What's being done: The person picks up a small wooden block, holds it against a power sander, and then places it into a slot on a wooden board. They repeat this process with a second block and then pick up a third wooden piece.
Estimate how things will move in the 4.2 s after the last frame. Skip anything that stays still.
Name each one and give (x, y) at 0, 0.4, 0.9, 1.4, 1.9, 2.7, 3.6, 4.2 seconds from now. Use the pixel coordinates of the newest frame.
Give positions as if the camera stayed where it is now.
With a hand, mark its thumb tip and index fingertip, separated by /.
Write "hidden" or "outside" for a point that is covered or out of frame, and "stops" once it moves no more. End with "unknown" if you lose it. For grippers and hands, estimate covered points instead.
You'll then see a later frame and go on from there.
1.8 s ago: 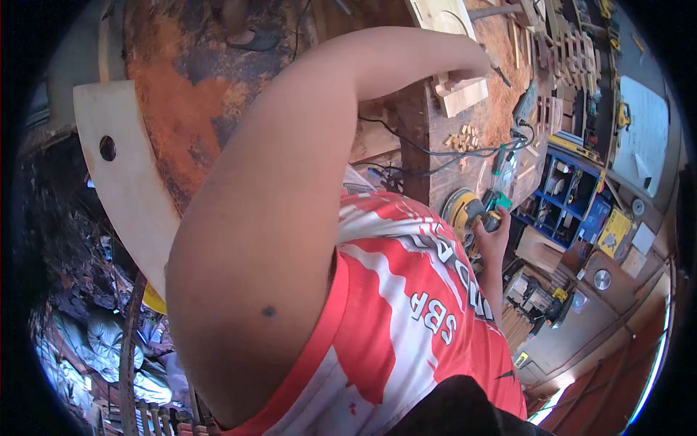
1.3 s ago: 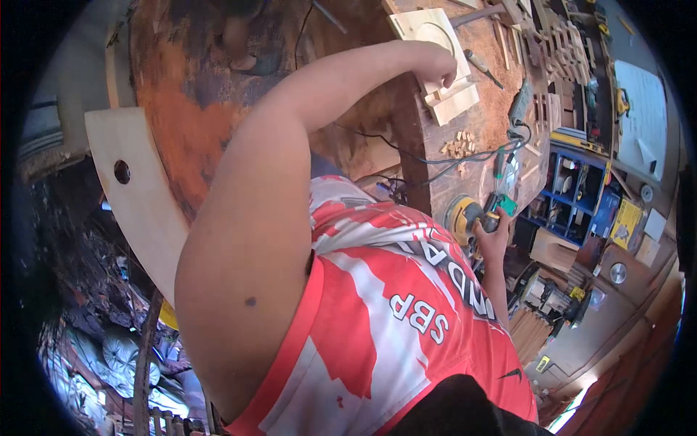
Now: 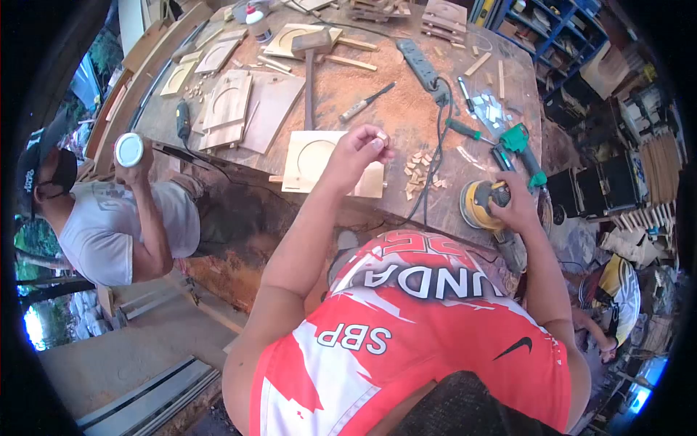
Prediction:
yellow and black power sander: (486, 204) (526, 177) (520, 198) (521, 194) (528, 183) (544, 181) (488, 207) (487, 204)
small wooden block: (382, 141) (431, 134) (432, 147) (429, 155) (437, 145) hidden (404, 128) (340, 160)
left hand: (382, 139)/(383, 136) (425, 132)/(427, 124) (429, 144)/(434, 137) (428, 151)/(435, 144) (432, 144)/(435, 137) (414, 135)/(421, 130) (403, 132)/(403, 124) (338, 161)/(330, 156)
right hand: (495, 202)/(500, 175) (538, 200)/(566, 161) (528, 224)/(571, 191) (527, 221)/(572, 189) (533, 212)/(578, 179) (535, 211)/(571, 175) (496, 208)/(504, 178) (486, 197)/(488, 164)

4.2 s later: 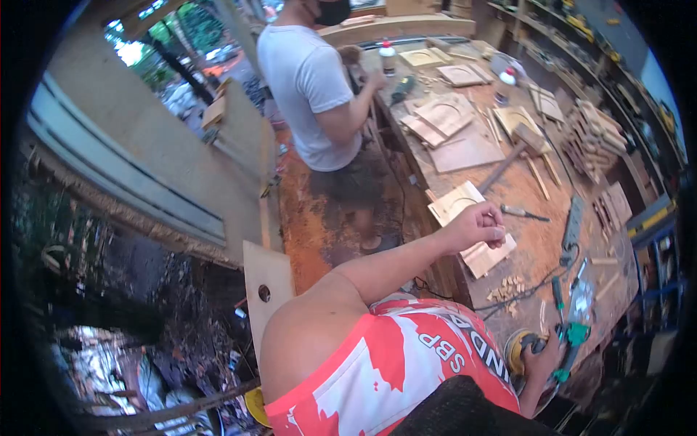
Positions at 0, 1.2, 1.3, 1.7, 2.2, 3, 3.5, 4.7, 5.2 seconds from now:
yellow and black power sander: (526, 351) (552, 329) (560, 326) (569, 319) (574, 319) (574, 321) (574, 320) (537, 357) (529, 356)
small wooden block: (501, 229) (536, 237) (546, 246) (562, 265) (563, 268) (562, 270) hidden (510, 247) (489, 256)
left hand: (500, 228)/(498, 221) (531, 234)/(534, 229) (541, 242)/(544, 237) (558, 264)/(561, 256) (559, 266)/(561, 260) (559, 268)/(561, 262) unknown
right hand: (531, 346)/(552, 326) (551, 341)/(576, 330) (557, 344)/(588, 332) (559, 342)/(600, 332) (562, 342)/(603, 335) (562, 345)/(603, 337) (563, 344)/(604, 336) (542, 363)/(562, 351) (531, 361)/(555, 337)

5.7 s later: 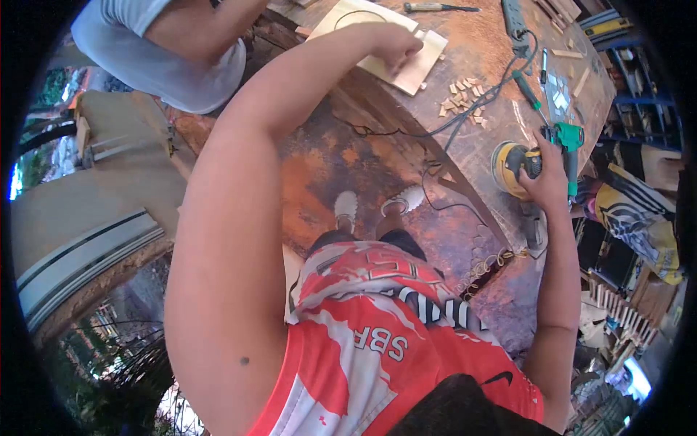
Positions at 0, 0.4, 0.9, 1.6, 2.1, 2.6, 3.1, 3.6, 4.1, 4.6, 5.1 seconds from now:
left hand: (399, 60)/(408, 51) (387, 65)/(394, 62) (391, 67)/(393, 62) (395, 63)/(395, 58) (380, 50)/(384, 45) (349, 209)/(351, 207) (349, 215)/(350, 213) (349, 215)/(350, 212) (345, 215)/(345, 213) (345, 219)/(346, 217) (346, 220)/(347, 219)
right hand: (525, 168)/(537, 130) (516, 160)/(524, 129) (514, 158)/(524, 132) (515, 158)/(525, 133) (515, 157)/(523, 132) (396, 64)/(404, 60) (391, 63)/(398, 60) (383, 81)/(393, 81) (382, 74)/(387, 67) (384, 66)/(393, 63) (383, 68)/(397, 68)

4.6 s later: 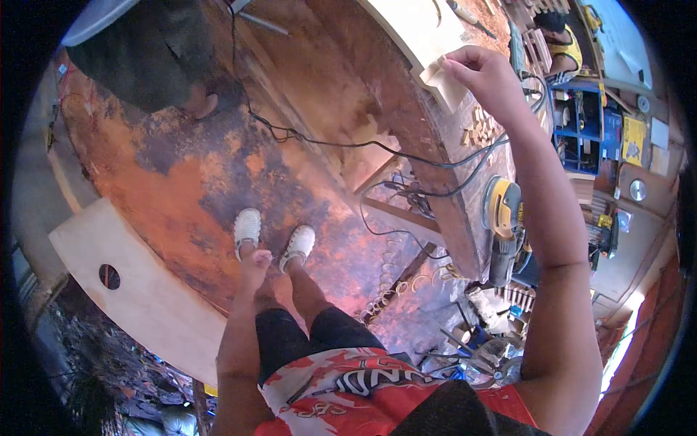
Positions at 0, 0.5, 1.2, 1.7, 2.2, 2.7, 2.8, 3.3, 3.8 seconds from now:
small wooden block: (442, 62) (434, 69) (441, 64) (442, 63) (440, 64) (436, 67) (437, 67) (458, 64) (593, 302)
left hand: (269, 254)/(267, 251) (269, 255)/(269, 253) (273, 258)/(273, 255) (274, 262)/(275, 258) (273, 259)/(273, 256) (270, 257)/(270, 254) (271, 257)/(270, 253) (288, 246)/(290, 238) (599, 309)/(595, 273)
right hand: (445, 62)/(448, 63) (436, 64)/(442, 70) (439, 60)/(445, 66) (441, 60)/(443, 65) (443, 57)/(441, 66) (436, 65)/(444, 70) (436, 66)/(443, 70) (462, 68)/(453, 72) (595, 315)/(601, 301)

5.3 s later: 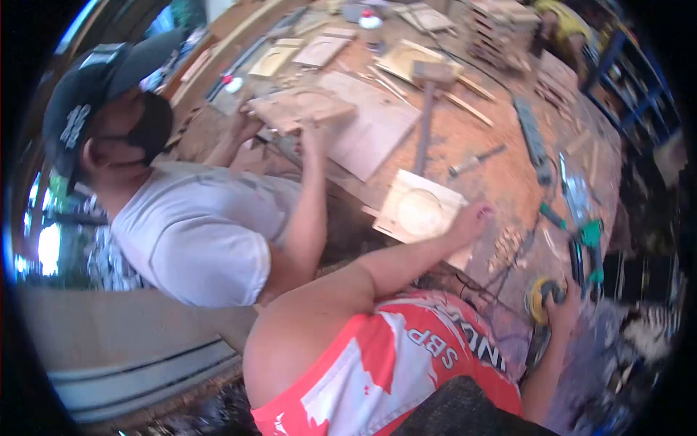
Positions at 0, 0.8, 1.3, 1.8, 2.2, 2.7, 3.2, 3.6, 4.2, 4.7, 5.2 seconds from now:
yellow and black power sander: (546, 299) (547, 296) (564, 292) (604, 320) (599, 324) (602, 324) (604, 316) (606, 313) (606, 313) (606, 314) (597, 300)
small wooden block: hidden (511, 179) (535, 218) (594, 271) (588, 276) (592, 288) (592, 280) (591, 274) (593, 275) (590, 278) (578, 262)
left hand: (489, 213)/(491, 207) (514, 175)/(517, 171) (537, 213)/(538, 207) (595, 271)/(598, 261) (585, 277)/(591, 268) (590, 290)/(596, 278) unknown
right hand: (552, 295)/(569, 274) (553, 298)/(572, 275) (572, 302)/(589, 281) (606, 349)/(636, 338) (598, 356)/(632, 350) (600, 356)/(633, 351) (604, 348)/(636, 343) (604, 345)/(638, 339) unknown

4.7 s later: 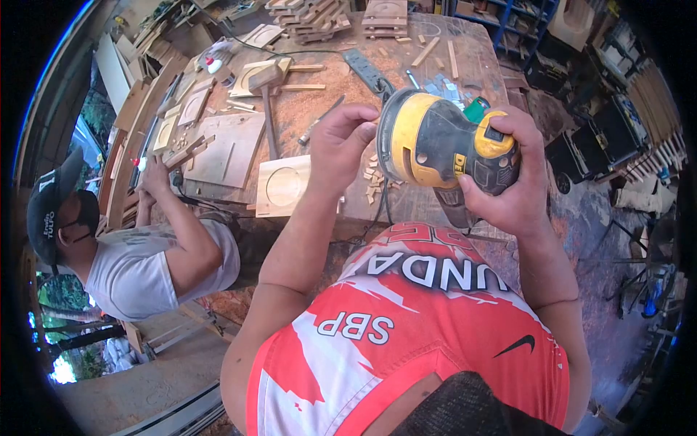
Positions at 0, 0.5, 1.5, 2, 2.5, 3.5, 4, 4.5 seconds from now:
yellow and black power sander: (446, 142) (460, 149) (446, 203) (434, 205) (428, 212) stops
small wooden block: (376, 122) (361, 122) hidden hidden hidden hidden hidden (322, 190)
left hand: (375, 124)/(374, 113) (356, 123)/(358, 115) (311, 194)/(313, 193) (318, 187)/(320, 182) (310, 200)/(308, 198) (314, 192)/(313, 190) (308, 195)/(310, 192) (334, 278)/(334, 272)
right hand: (471, 173)/(495, 120) (478, 163)/(488, 124) (458, 201)/(441, 167) (445, 199)/(428, 171) (438, 206)/(422, 177) (437, 208)/(425, 177) (436, 209)/(427, 177) (426, 207)/(421, 171)

